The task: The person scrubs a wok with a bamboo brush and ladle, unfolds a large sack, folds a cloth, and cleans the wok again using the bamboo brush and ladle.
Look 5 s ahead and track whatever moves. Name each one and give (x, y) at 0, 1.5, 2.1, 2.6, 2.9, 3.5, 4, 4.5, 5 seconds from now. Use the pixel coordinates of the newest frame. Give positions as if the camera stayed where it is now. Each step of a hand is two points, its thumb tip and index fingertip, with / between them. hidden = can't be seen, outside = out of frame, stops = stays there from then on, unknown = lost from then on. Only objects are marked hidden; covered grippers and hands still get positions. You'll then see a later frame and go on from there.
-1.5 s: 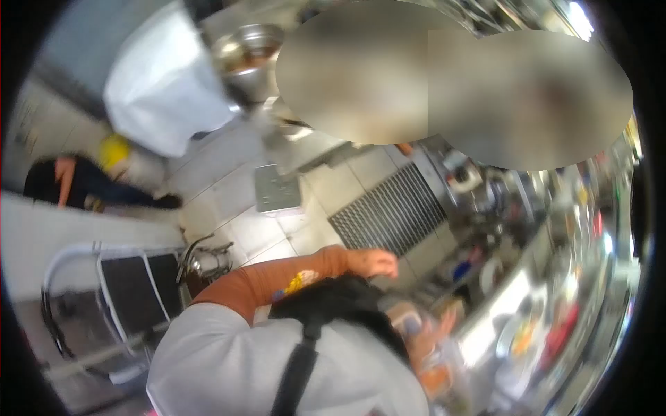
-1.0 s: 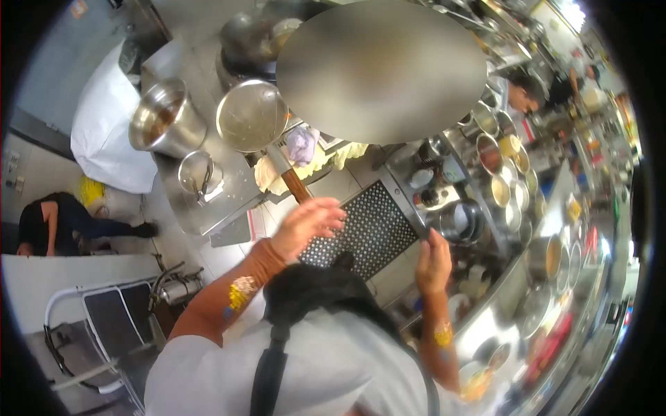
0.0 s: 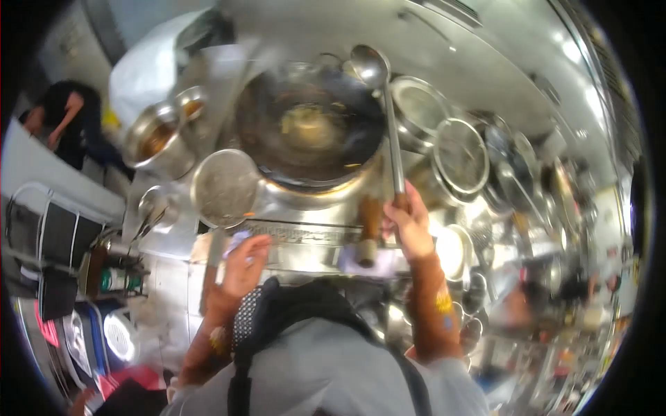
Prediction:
long steel ladle with wooden handle: (390, 125) (368, 152) (432, 113) (411, 102) (331, 169) (316, 194) (328, 175) (358, 174) (362, 176)
bamboo wok brush: (368, 229) (359, 232) (309, 224) (232, 191) (237, 145) (289, 133) (274, 127) (309, 132) (294, 123)
left hand: (263, 252)/(266, 239) (373, 271)/(372, 259) (287, 254)/(297, 233) (209, 232)/(216, 209) (225, 176)/(222, 147) (268, 150)/(276, 141) (261, 153)/(268, 146) (295, 148)/(302, 142) (289, 129)/(288, 118)
right hand: (390, 209)/(402, 182) (407, 240)/(408, 212) (428, 129)/(429, 127) (457, 136)/(442, 133) (376, 206)/(373, 201) (348, 242)/(342, 230) (366, 232)/(366, 213) (408, 213)/(394, 204) (412, 246)/(408, 215)

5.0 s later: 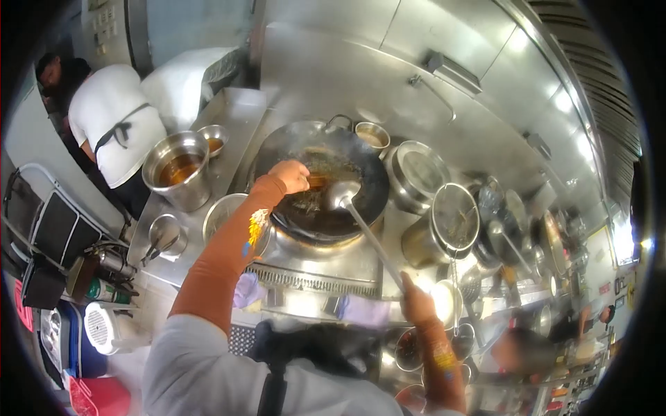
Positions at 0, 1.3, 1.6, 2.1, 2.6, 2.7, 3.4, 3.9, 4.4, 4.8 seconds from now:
long steel ladle with wooden handle: (367, 234) (161, 174) stops
bamboo wok brush: (313, 180) hidden (325, 218) (322, 211) (336, 194) (305, 170) (327, 211) (309, 194) (304, 152) (305, 151)
crumpled purple cloth: (248, 290) (248, 290) (248, 290) (243, 289) (238, 288) (247, 284) (253, 288) (255, 294) (254, 289) (245, 275)
left hand: (307, 185)/(306, 174) (297, 224)/(293, 201) (355, 263)/(355, 236) (253, 273)/(251, 259) (268, 289)/(261, 271) (264, 295)/(257, 276) (252, 292)/(246, 274) (254, 268)/(256, 259) (255, 298)/(247, 273) (246, 287)/(247, 270)
right hand: (407, 297)/(405, 270) (249, 195)/(253, 186) (352, 219)/(341, 225) (343, 220)/(347, 208) (352, 197)/(351, 192) (317, 167)/(319, 166) (352, 214)/(344, 201) (324, 191)/(326, 185) (316, 156)/(319, 156) (307, 165)/(313, 165)

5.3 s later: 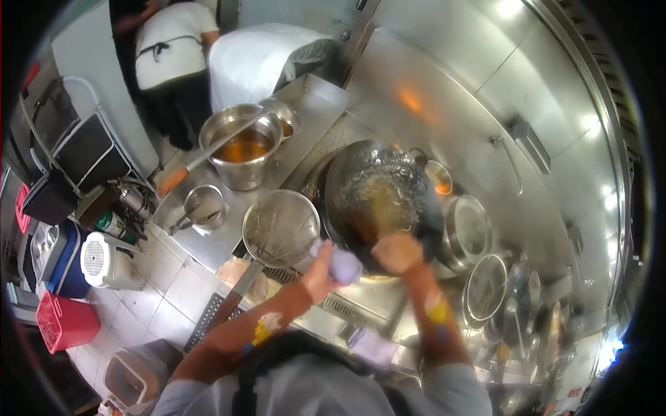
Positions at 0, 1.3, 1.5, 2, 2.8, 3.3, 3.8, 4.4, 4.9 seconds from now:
bamboo wok brush: (373, 234) (358, 201) (398, 255) (405, 185) (431, 283) (438, 248) (432, 253) (392, 316) (391, 315)
large black wok: (383, 206) (378, 199) (377, 201) (377, 201) (377, 207) (388, 205) (415, 234) (381, 208) (382, 206)
crumpled purple cloth: (339, 264) (341, 246) (345, 247) (340, 244) (320, 227) (349, 233) (364, 317) (341, 245) (286, 299)
left hand: (332, 236)/(347, 243) (352, 246)/(349, 249) (353, 247)/(352, 248) (349, 241)/(345, 237) (328, 233)/(317, 227) (349, 245)/(351, 221) (362, 316)/(361, 286) (351, 239)/(344, 242) (281, 303)/(286, 287)
right hand: (375, 239)/(381, 235) (361, 221)/(364, 213) (411, 269)/(416, 264) (412, 203)/(415, 199) (434, 320)/(440, 311) (449, 270)/(450, 267) (433, 272)/(435, 270) (386, 334)/(391, 331) (332, 352)/(334, 347)

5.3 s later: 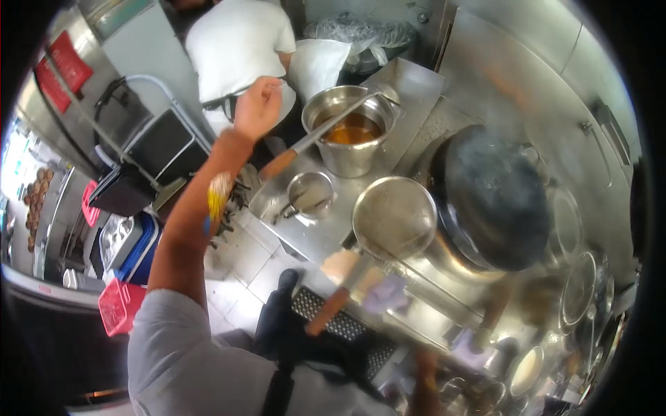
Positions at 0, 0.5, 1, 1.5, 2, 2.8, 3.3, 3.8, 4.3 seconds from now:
large white woven sack: (315, 68) (314, 75) (284, 91) (236, 98) (104, 151) (153, 340) (453, 400) (245, 397) (275, 397)
left hand: (276, 91)/(277, 85) (337, 100)/(337, 93) (264, 105)/(266, 100) (200, 111)/(202, 104) (57, 178)/(53, 167) (115, 281)/(114, 268) (266, 330)/(267, 314) (186, 415)/(188, 406) outside
right hand: (418, 350)/(423, 345) (323, 379)/(329, 380) (288, 380)/(292, 382) (312, 357)/(319, 354) (290, 352)/(296, 347) (85, 372)/(76, 344) outside/(250, 406) outside/(290, 388) (327, 407)/(322, 391)

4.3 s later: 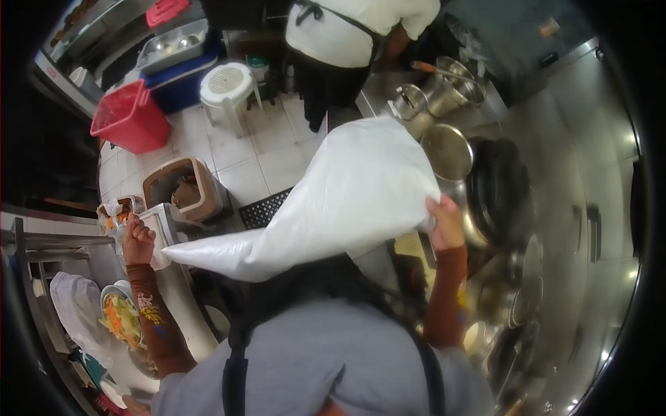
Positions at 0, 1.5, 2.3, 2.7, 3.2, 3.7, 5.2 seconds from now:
large white woven sack: (338, 203) (321, 204) (261, 227) (329, 227) (337, 246) (330, 238) (306, 222)
left hand: (125, 226)/(133, 220) (198, 197)/(197, 185) (339, 232)/(343, 210) (285, 247)/(285, 219) (284, 271)/(287, 261) (276, 251)/(281, 244) (274, 210)/(267, 209)
right hand: (427, 199)/(421, 188) (417, 231)/(421, 227) (334, 235)/(337, 198) (429, 224)/(425, 213) (439, 244)/(440, 232) (404, 247)/(401, 242) (356, 224)/(355, 222)

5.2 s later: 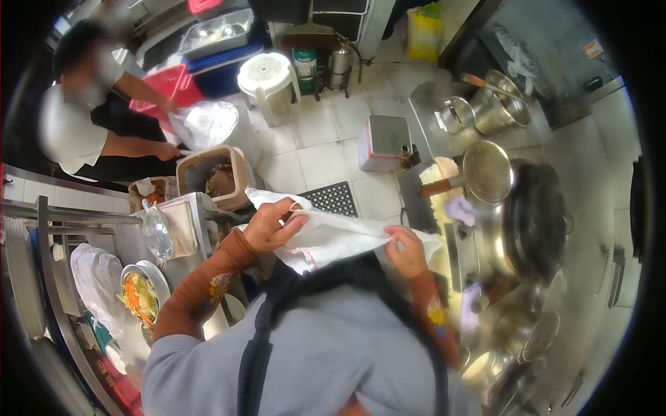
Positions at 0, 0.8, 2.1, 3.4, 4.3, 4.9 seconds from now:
large white woven sack: (338, 234) (290, 116) outside (524, 31) (517, 57) (517, 57)
left hand: (307, 220)/(300, 217) (268, 100)/(271, 103) outside (522, 0)/(520, 2) (535, 44)/(535, 44) (454, 36)/(452, 40)
right hand: (388, 241)/(388, 238) (302, 118)/(308, 108) (434, 46)/(437, 46) (574, 54)/(587, 64) (485, 39)/(484, 45) (371, 58)/(366, 67)

